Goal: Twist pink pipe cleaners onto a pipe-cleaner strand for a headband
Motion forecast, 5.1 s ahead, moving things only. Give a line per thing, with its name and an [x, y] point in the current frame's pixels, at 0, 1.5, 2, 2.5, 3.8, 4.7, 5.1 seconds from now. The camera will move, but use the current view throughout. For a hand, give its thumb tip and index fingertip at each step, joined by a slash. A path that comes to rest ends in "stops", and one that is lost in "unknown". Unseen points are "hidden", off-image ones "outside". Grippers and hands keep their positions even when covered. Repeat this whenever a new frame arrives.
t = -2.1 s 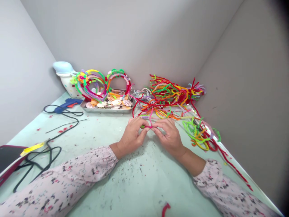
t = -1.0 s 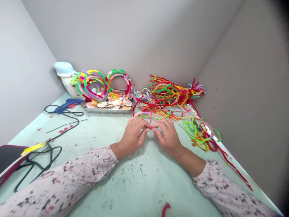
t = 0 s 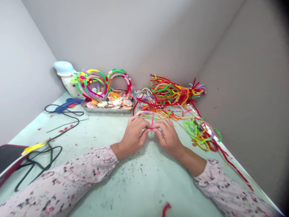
pink pipe cleaner: [153, 119] [151, 133] [152, 133] [152, 138] [152, 138] [155, 138] [155, 140]
multicolored pipe-cleaner headband strand: [147, 113] [148, 118] [148, 118] [148, 118] [150, 119] stops
left hand: [149, 130]/[151, 130] [148, 126]/[149, 129] [148, 126]/[149, 129] [147, 126]/[148, 130] [146, 128]/[149, 125] [147, 124]/[149, 125] [148, 126]/[150, 126]
right hand: [154, 129]/[153, 130] [156, 127]/[152, 125] stops

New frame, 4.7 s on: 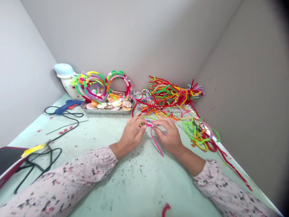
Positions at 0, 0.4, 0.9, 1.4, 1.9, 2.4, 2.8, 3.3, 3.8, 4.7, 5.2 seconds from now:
pink pipe cleaner: [154, 139] [155, 141] [160, 142] [168, 132] [168, 124] [166, 117] [160, 116] [160, 116] [157, 115] [156, 115] [155, 116]
left hand: [146, 125]/[149, 126] [147, 127]/[150, 127] [148, 127]/[149, 127] [148, 127]/[150, 127] [148, 127]/[149, 128] [148, 127]/[149, 128] [148, 129]/[149, 128] stops
right hand: [155, 128]/[153, 124] [155, 128]/[153, 126] [154, 128]/[153, 126] [154, 128]/[153, 126] [154, 128]/[153, 126] [154, 128]/[154, 127] [154, 128]/[154, 129] [153, 129]/[153, 129] stops

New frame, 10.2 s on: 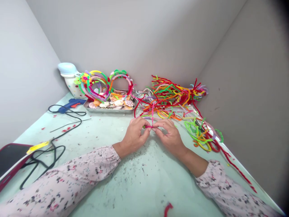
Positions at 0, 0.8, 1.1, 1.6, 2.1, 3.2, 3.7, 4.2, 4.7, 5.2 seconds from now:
pink pipe cleaner: [153, 115] [152, 116] [152, 116] [152, 119] [153, 119] stops

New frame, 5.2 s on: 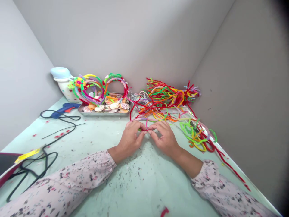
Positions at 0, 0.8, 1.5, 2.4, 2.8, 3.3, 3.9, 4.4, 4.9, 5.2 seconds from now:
pink pipe cleaner: [147, 124] [147, 124] [147, 125] [147, 130] [148, 132] [148, 132] [150, 134] stops
right hand: [150, 131]/[149, 130] [150, 131]/[149, 130] [150, 131]/[149, 129] [151, 131]/[150, 131] [151, 130]/[151, 133] [151, 130]/[150, 133] [152, 129]/[152, 136] [152, 129]/[153, 137] [153, 130]/[151, 134] [152, 131]/[150, 129]

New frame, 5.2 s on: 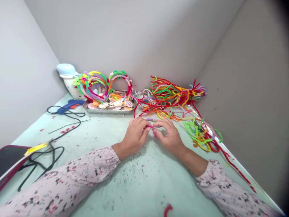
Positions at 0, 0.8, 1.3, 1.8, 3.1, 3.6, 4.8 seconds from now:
pink pipe cleaner: [154, 132] [156, 140] [157, 141] [161, 141] [168, 121] [165, 117] [160, 118]

